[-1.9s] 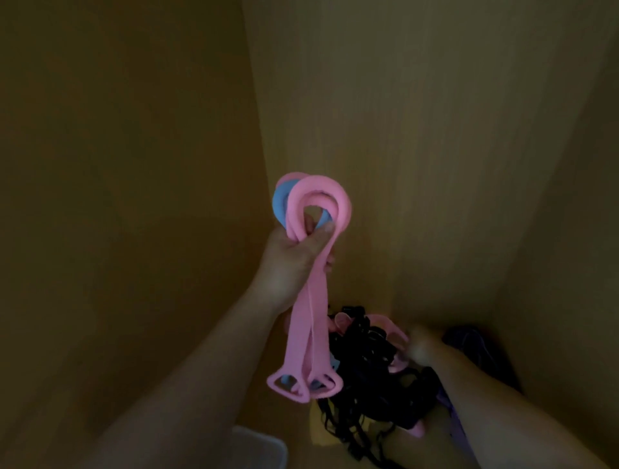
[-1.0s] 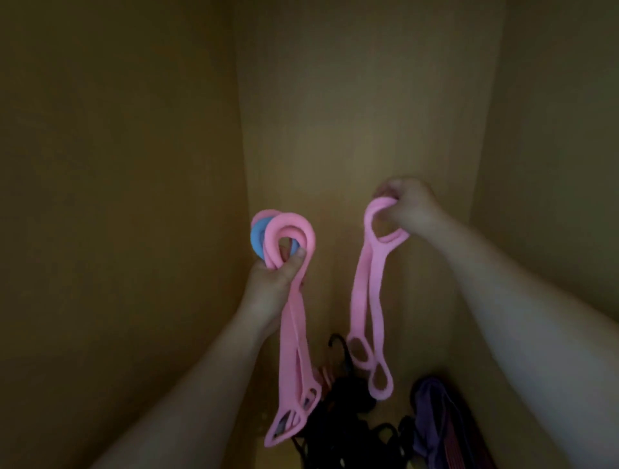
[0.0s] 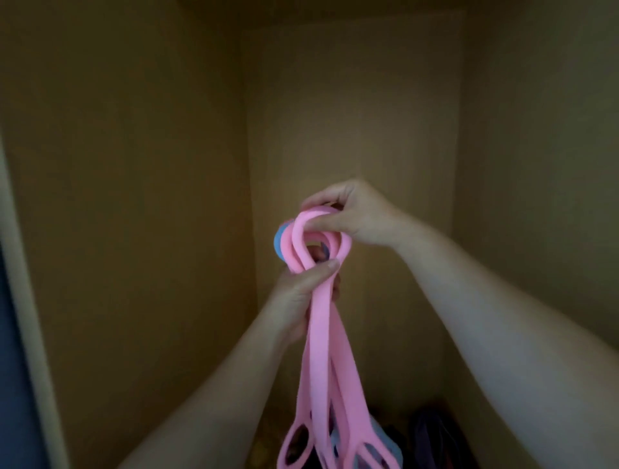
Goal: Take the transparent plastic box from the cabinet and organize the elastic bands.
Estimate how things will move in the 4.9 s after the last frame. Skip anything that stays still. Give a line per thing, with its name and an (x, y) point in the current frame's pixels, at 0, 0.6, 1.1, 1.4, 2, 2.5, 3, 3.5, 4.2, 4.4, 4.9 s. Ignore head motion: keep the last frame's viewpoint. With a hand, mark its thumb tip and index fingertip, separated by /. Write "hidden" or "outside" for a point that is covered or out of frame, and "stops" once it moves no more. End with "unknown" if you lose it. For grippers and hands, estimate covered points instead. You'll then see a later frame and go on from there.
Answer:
bundle of pink and blue elastic bands: (334, 338) (307, 362) (327, 372) (307, 379) (266, 380) (267, 386) (270, 376) (278, 348) (311, 368) (307, 371) (299, 360)
pair of pink elastic bands: (320, 338) (320, 367) (314, 383) (305, 384) hidden hidden hidden hidden hidden hidden hidden
pink elastic band: hidden hidden hidden hidden (312, 413) (303, 416) (323, 391) (333, 304) (299, 336) (299, 347) hidden
left hand: (343, 268)/(339, 257) (336, 283)/(342, 281) (329, 309)/(318, 295) (315, 313)/(309, 298) (264, 321)/(273, 316) (265, 325)/(272, 320) (266, 320)/(268, 312) (267, 286)/(263, 274) (276, 276)/(301, 285) (294, 289)/(297, 275) (289, 289)/(297, 277)
right hand: (306, 225)/(298, 206) (310, 250)/(308, 231) (310, 273)/(314, 253) (311, 278)/(314, 260) (316, 389)/(313, 401) (310, 422)/(306, 424) (309, 353)/(311, 354) (331, 239)/(329, 237) (298, 253)/(294, 252) (293, 260)/(293, 257) (280, 383)/(285, 363)

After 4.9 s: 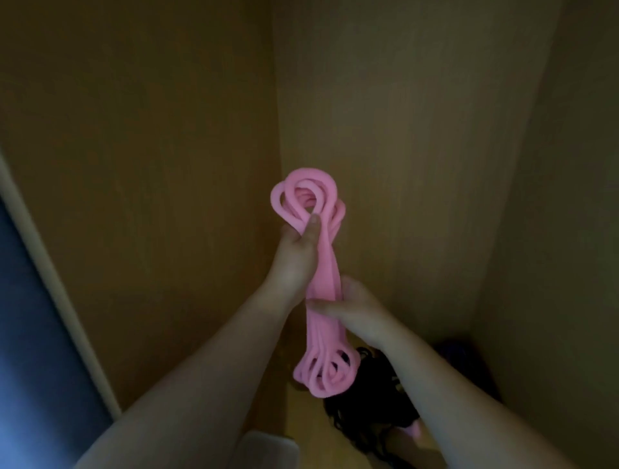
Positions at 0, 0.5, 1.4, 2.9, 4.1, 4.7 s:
bundle of pink and blue elastic bands: (324, 283) (332, 288) (338, 330) (301, 356) stops
pile of black hooked cords: (372, 401) (372, 401) (372, 401) (372, 401) (379, 346) (380, 358)
left hand: (316, 210)/(325, 198) (308, 235)/(313, 232) (351, 315)/(336, 271) (304, 352)/(309, 342) (312, 383)/(317, 357) (380, 398)/(383, 356)
right hand: (303, 303)/(310, 286) (321, 316)/(338, 262) (319, 289)/(329, 244) (305, 373)/(307, 362) (363, 350)/(377, 339) (400, 379)/(408, 391)

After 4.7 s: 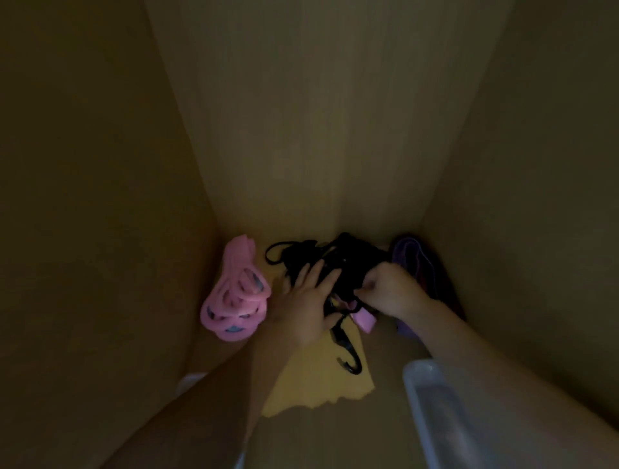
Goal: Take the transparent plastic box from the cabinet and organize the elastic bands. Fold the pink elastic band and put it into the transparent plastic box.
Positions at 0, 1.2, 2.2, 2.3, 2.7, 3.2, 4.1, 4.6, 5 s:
pink elastic band: (362, 317) (380, 177) (236, 245) (240, 266) (220, 285) stops
pile of black hooked cords: (334, 271) (346, 272) (311, 279) (311, 279) (326, 269) (309, 276) (321, 284) stops
stack of translucent plastic boxes: (445, 416) (445, 416) (445, 416) (445, 416) (445, 416) (445, 416) (445, 416) outside outside
left hand: (335, 310)/(335, 265) (349, 226)/(341, 203) unknown
right hand: (356, 288)/(365, 299) (377, 148)/(371, 138) (244, 222)/(247, 219) (268, 236)/(271, 237) (326, 293)/(347, 260) (317, 302)/(326, 272) (403, 373)/(399, 353) outside outside

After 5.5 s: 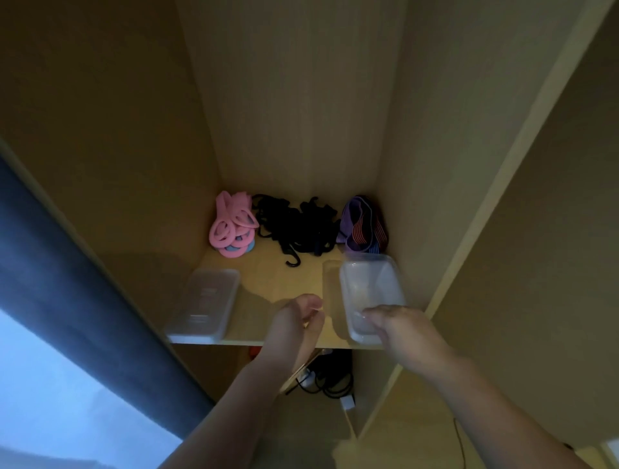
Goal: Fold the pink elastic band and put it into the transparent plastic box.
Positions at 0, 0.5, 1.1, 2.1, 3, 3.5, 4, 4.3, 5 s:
pink elastic band: (222, 220) (222, 220) (222, 220) (222, 220) (222, 220) (222, 222) (226, 202) (210, 189) (213, 197)
transparent plastic box: (371, 297) (280, 281) (266, 287) (264, 284) (265, 271) stops
stack of translucent plastic boxes: (374, 300) (359, 293) (359, 293) (359, 293) (359, 293) (359, 293) (359, 293) (359, 293) hidden
left hand: (320, 310)/(321, 299) (269, 285)/(268, 287) (233, 290)/(240, 279) (220, 284)/(225, 283) (210, 294)/(211, 277) (201, 282)/(188, 263) (205, 263)/(192, 238) (202, 189)/(186, 171) (192, 176)/(195, 179)
right hand: (380, 329)/(359, 315) (281, 329)/(277, 317) (298, 296)/(290, 287) (282, 276)/(279, 275) (237, 249)/(221, 235) (235, 241)/(230, 239) (231, 177)/(226, 176) (227, 155)/(219, 155) (251, 232)/(250, 233)

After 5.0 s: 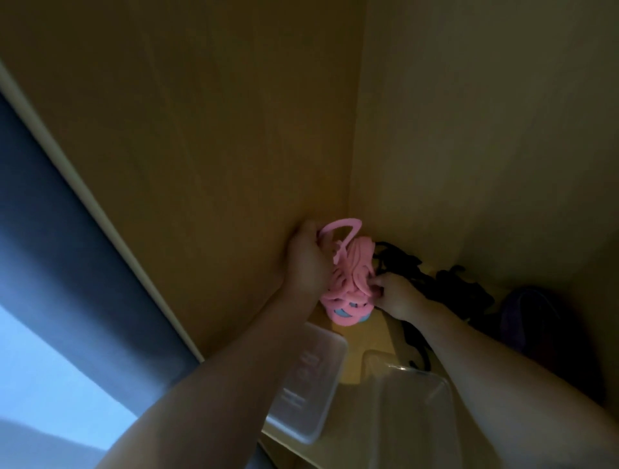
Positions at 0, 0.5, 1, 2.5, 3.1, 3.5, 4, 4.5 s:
pink elastic band: (340, 251) (349, 232) (360, 225) (436, 164) (452, 191) (490, 202) (543, 235) (554, 211)
pink elastic band: (366, 278) (386, 229) (405, 226) (413, 144) (434, 187) (459, 192) (516, 219) outside
left hand: (328, 230)/(330, 234) (345, 180)/(351, 183) (358, 164)/(366, 167) outside (449, 2)/outside outside/(518, 9) (582, 113)/(618, 110) outside
right hand: (370, 298)/(368, 297) (415, 205)/(408, 205) (426, 177)/(421, 177) outside outside outside outside outside

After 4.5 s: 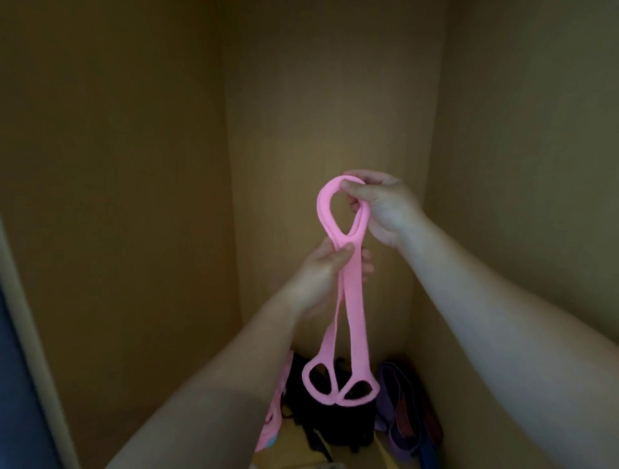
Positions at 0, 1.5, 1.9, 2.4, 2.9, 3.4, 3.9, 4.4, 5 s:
pink elastic band: (337, 308) (354, 323) (364, 337) (365, 332) (365, 380) (365, 385) (355, 386) (342, 370) (338, 397)
pink elastic band: (355, 302) (348, 319) (360, 334) (359, 329) (359, 375) (359, 380) (351, 383) (337, 368) (332, 391)
left hand: (352, 248)/(362, 240) (342, 251)/(338, 239) (345, 285)/(346, 271) (338, 291)/(341, 290) (329, 343)/(330, 314) (342, 370)/(346, 341) (341, 365)/(326, 347) (332, 352)/(322, 336) (331, 408)/(332, 362)
right hand: (339, 188)/(341, 176) (348, 249)/(317, 272) (345, 256)/(329, 289) (343, 280)/(328, 285) (341, 329)/(332, 352) (336, 363)/(336, 369) (320, 353)/(335, 369) (329, 340)/(323, 348) (314, 404)/(313, 375)

